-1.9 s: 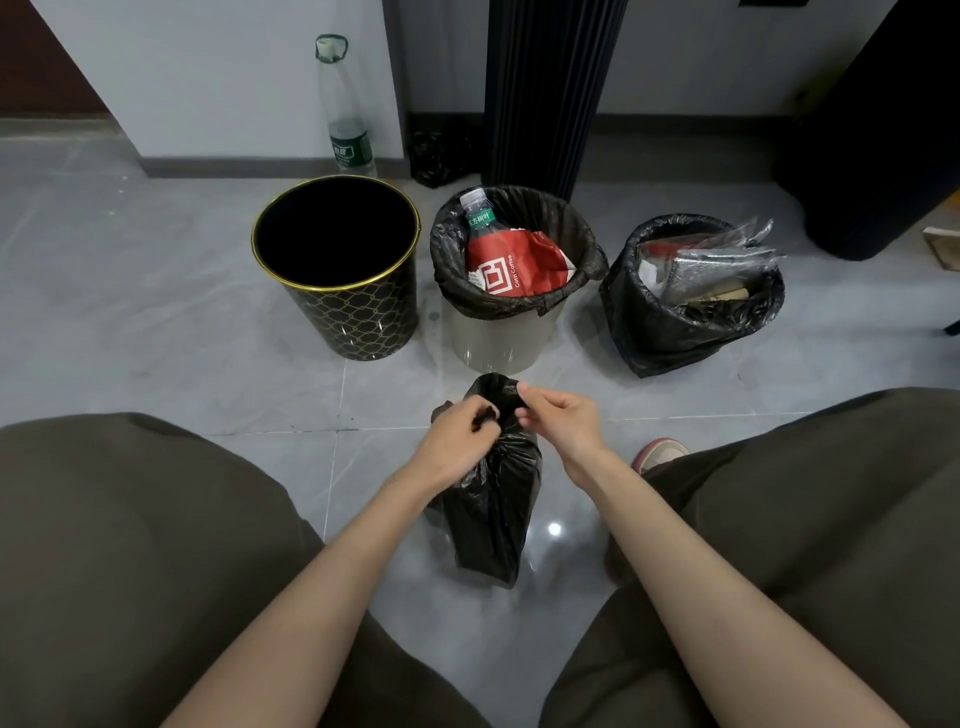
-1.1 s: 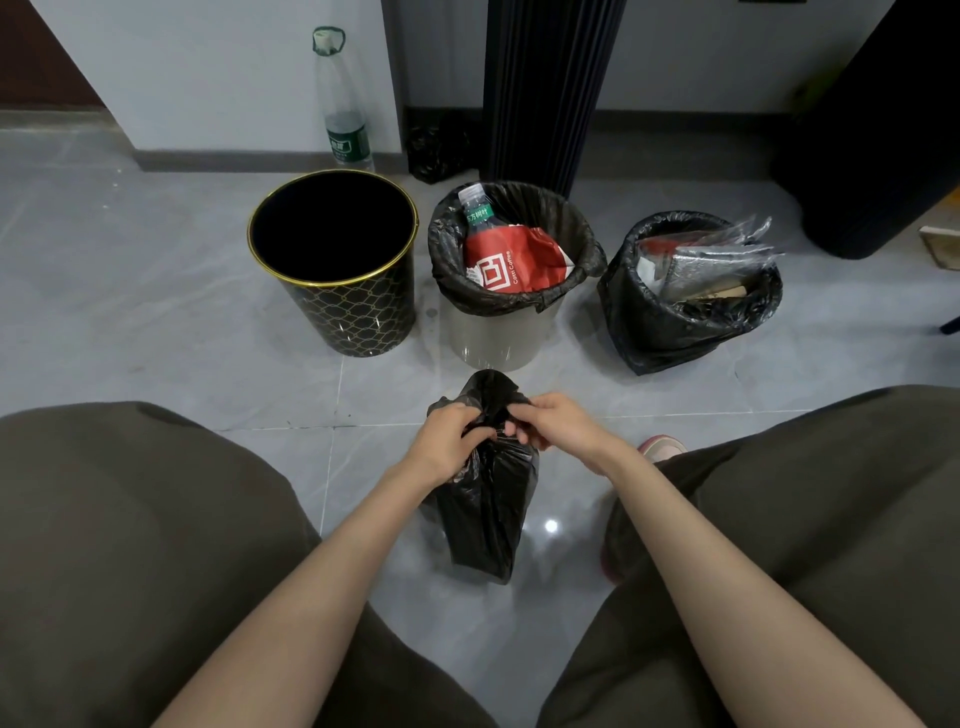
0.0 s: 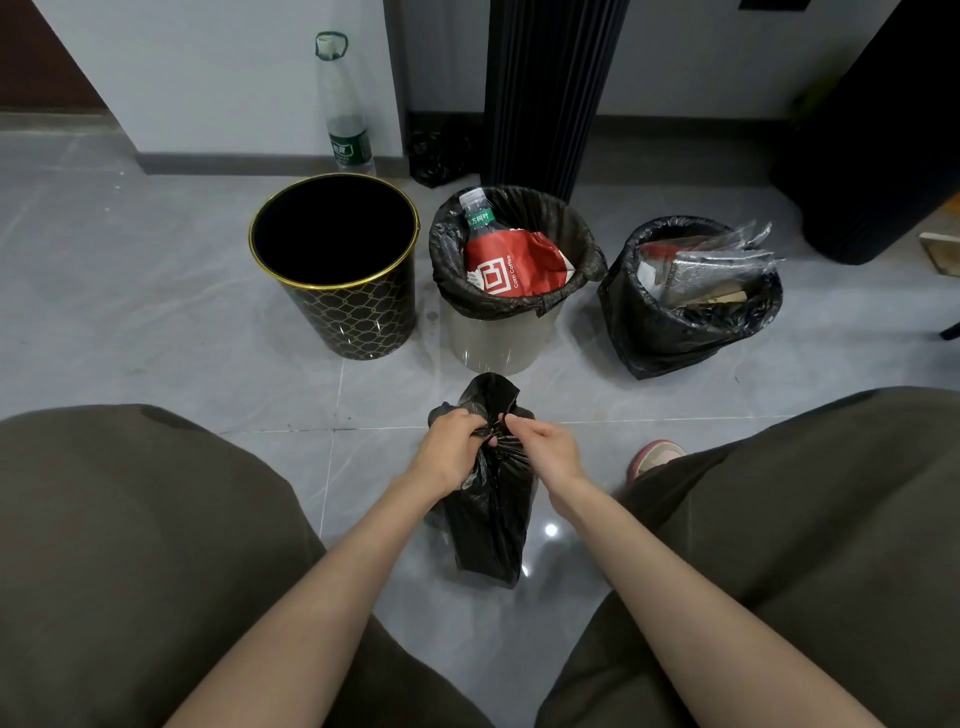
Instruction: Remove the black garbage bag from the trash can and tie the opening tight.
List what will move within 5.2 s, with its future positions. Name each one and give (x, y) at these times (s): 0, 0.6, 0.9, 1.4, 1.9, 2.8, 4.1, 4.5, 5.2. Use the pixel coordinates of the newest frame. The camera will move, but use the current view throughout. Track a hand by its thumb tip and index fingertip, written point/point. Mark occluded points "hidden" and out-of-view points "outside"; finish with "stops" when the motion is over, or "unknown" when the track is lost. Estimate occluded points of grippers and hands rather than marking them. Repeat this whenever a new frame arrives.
left hand: (484, 431)/(488, 437) (495, 433)/(493, 425) (491, 417)/(491, 416) (477, 410)/(479, 404) (456, 401)/(461, 397) (476, 388)/(475, 421) (459, 448)/(478, 404) (464, 434)/(492, 430) (468, 428)/(481, 423)
right hand: (507, 414)/(496, 427) (509, 409)/(510, 427) (524, 401)/(512, 411) (477, 435)/(481, 425) (484, 426)/(480, 429) (483, 449)/(479, 462) (507, 447)/(497, 443) (517, 434)/(503, 439) (494, 443)/(486, 427)

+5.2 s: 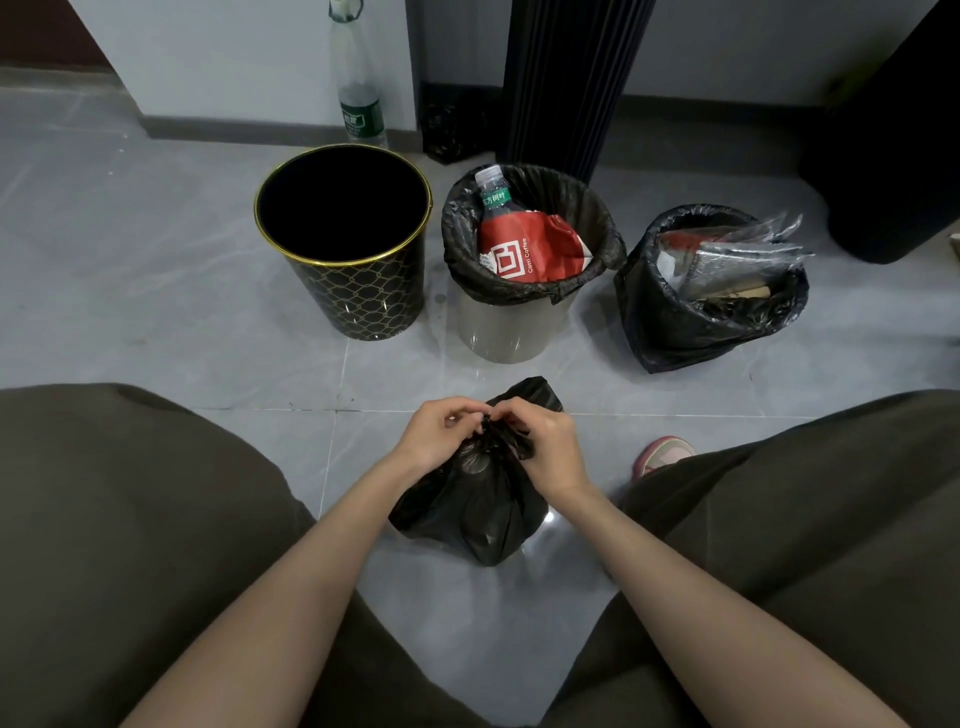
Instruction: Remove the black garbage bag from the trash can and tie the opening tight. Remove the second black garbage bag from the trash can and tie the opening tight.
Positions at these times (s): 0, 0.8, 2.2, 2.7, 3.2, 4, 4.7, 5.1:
small black garbage bag: (480, 483) (478, 484) (441, 447) (375, 356) (381, 348) stops
black garbage bag with red packaging and bottle: (530, 236) (530, 236) (530, 236) (530, 236) (530, 236) (530, 236) (538, 244) (577, 282)
beige plastic trash can: (514, 302) (514, 302) (514, 302) (514, 302) (514, 302) (514, 302) (539, 311) (569, 344)
left hand: (475, 417)/(489, 412) (466, 419)/(472, 426) (430, 411)/(411, 386) (358, 317)/(340, 297) (365, 303)/(349, 274) (498, 286)/(500, 281) (512, 284)/(531, 296) (518, 318)/(517, 320)
right hand: (502, 434)/(494, 417) (508, 420)/(510, 408) (458, 386)/(451, 396) (387, 310)/(378, 317) (405, 297)/(399, 280) (563, 288)/(557, 295) (584, 296)/(596, 296) (641, 335)/(649, 328)

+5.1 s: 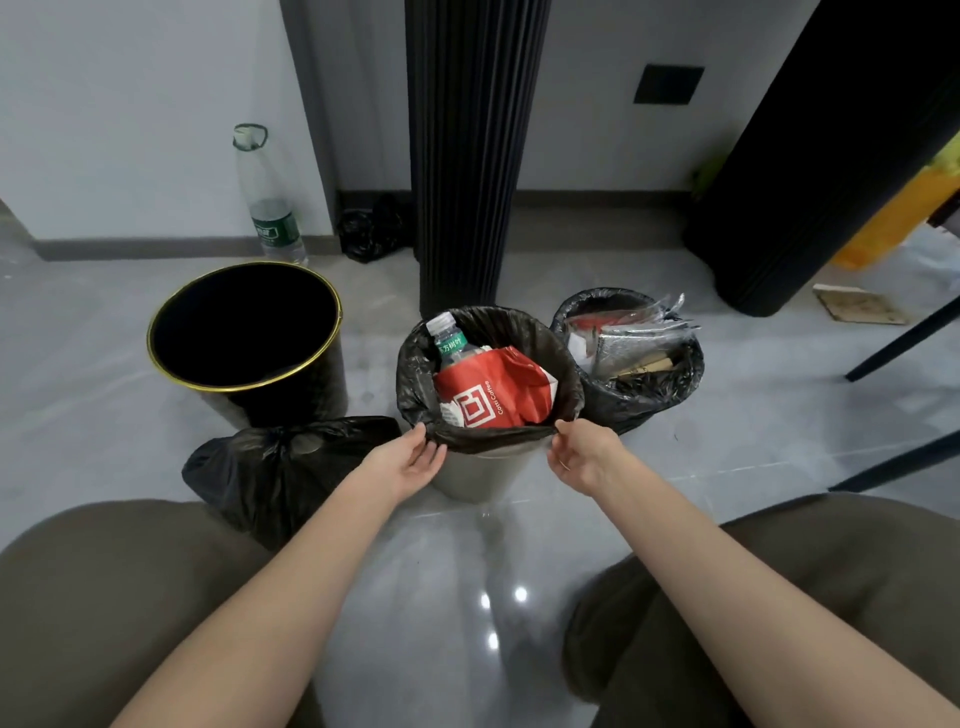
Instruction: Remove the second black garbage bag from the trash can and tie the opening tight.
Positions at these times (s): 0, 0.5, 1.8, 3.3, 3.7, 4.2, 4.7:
black garbage bag with red packaging and bottle: (489, 380) (486, 424) (485, 421) (486, 434) (484, 433) (486, 444) (483, 447)
beige plastic trash can: (486, 447) (476, 504) stops
left hand: (432, 427)/(431, 431) (401, 436)/(406, 435) (409, 349)/(411, 379) (424, 341)/(432, 350) (419, 328)/(443, 349) (413, 386)/(432, 410) (453, 547)/(447, 472)
right hand: (553, 429)/(558, 424) (515, 507)/(523, 509) (574, 386)/(594, 396) (565, 373)/(566, 382) (555, 346)/(551, 349) (551, 428)/(558, 448) (533, 523)/(530, 451)

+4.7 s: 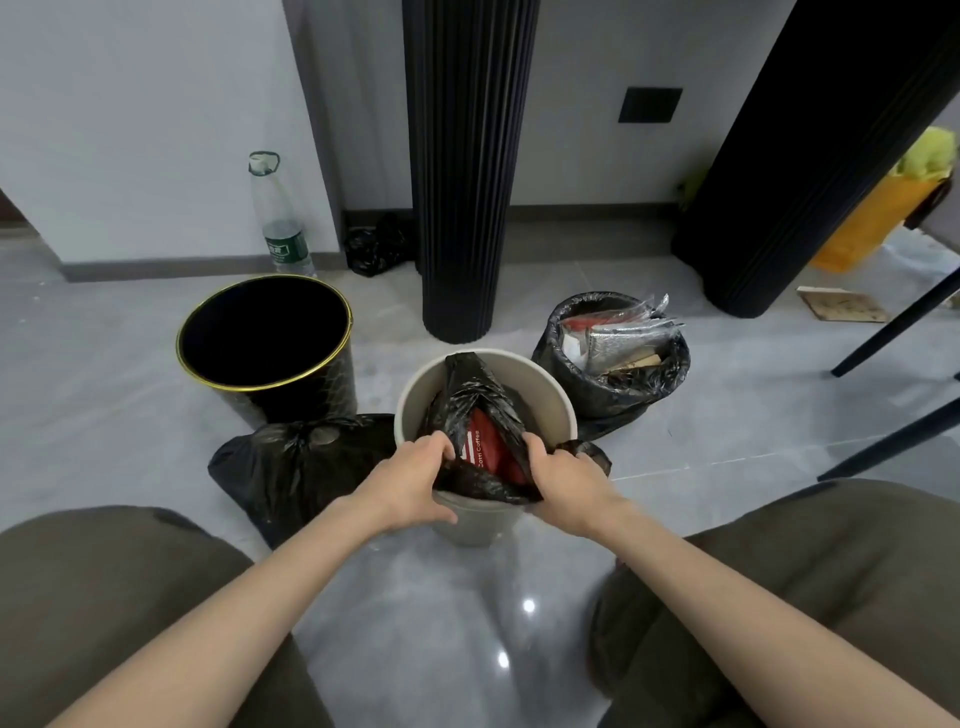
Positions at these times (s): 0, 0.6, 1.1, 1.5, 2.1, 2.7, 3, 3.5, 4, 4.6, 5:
black garbage bag with red packaging and bottle: (486, 435) (466, 432) (468, 432) (493, 441) (513, 414) (514, 391) (515, 367) (565, 322) (569, 360) (498, 426) (481, 515)
beige plastic trash can: (483, 465) (483, 465) (483, 465) (496, 458) (519, 418) (511, 402) (505, 388) (447, 388) (444, 330) stops
left hand: (461, 519)/(454, 454) (450, 486)/(454, 484) (450, 481)/(440, 483) (457, 472)/(457, 510) (462, 460)/(469, 477) (459, 448)/(457, 465) (453, 441)/(455, 456) (432, 432)/(439, 442) (427, 359)/(424, 346) (433, 349)/(428, 334) (456, 498)/(455, 435)
right hand: (533, 500)/(529, 436) (502, 463)/(495, 474) (508, 443)/(500, 438) (512, 437)/(533, 426) (541, 366)/(541, 401) (555, 325)/(529, 329) (569, 278)/(536, 293) (653, 201)/(616, 200) (637, 261)/(602, 271) (538, 342)/(527, 349) (487, 435)/(482, 446)

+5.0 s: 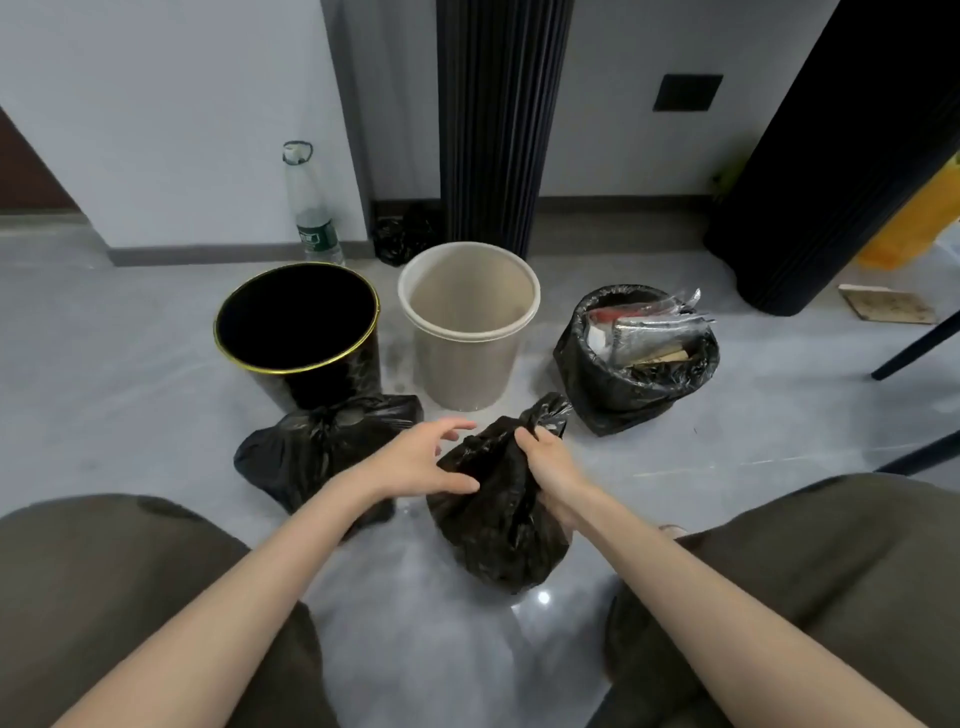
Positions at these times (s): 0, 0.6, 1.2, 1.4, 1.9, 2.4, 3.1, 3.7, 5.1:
black garbage bag with red packaging and bottle: (501, 503) (489, 503) (488, 511) (488, 511) (488, 490) (485, 487) (483, 496) (470, 511) (452, 531)
left hand: (478, 485)/(478, 423) (377, 417)/(381, 415) (465, 464)/(455, 468) (461, 483)/(485, 442) (409, 463)/(423, 401) (401, 432)/(411, 385) (345, 408)/(349, 399) (330, 417)/(341, 404) (395, 408)/(397, 405)
right hand: (510, 424)/(504, 436) (554, 412)/(553, 417) (557, 403)/(574, 433) (556, 405)/(578, 433) (579, 393)/(589, 412) (568, 394)/(576, 405) (604, 412)/(604, 428) (639, 453)/(626, 439) (386, 496)/(403, 489)

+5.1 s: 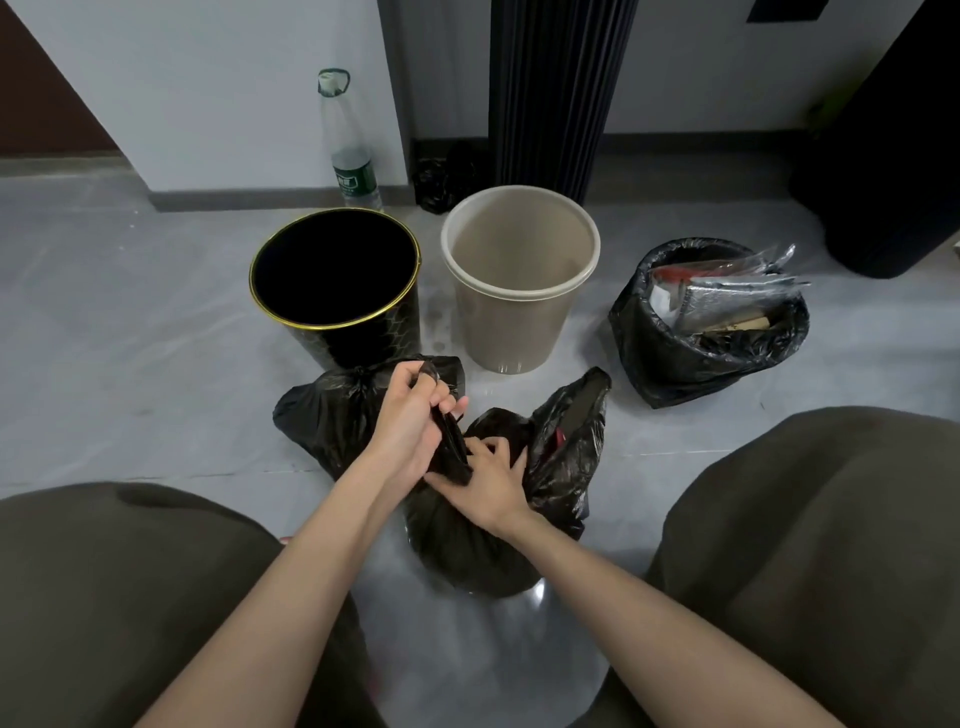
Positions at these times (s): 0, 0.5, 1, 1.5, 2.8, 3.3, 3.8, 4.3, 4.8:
black garbage bag with red packaging and bottle: (495, 510) (511, 502) (519, 508) (519, 506) (517, 510) (509, 518) (499, 522) (496, 525) (509, 522)
left hand: (436, 375)/(440, 373) (416, 373)/(430, 351) (474, 468)/(477, 492) (478, 453)/(471, 470) (498, 435)/(488, 473) (464, 409)/(485, 428) (479, 414)/(496, 427) (550, 523)/(522, 416) (578, 500)/(550, 477)
right hand: (426, 467)/(442, 459) (494, 466)/(492, 450) (498, 470)/(504, 460) (503, 481)/(514, 475) (504, 480)/(509, 468) (478, 509)/(486, 476) (612, 473)/(604, 446) (582, 453)/(577, 471) (558, 440)/(545, 457)

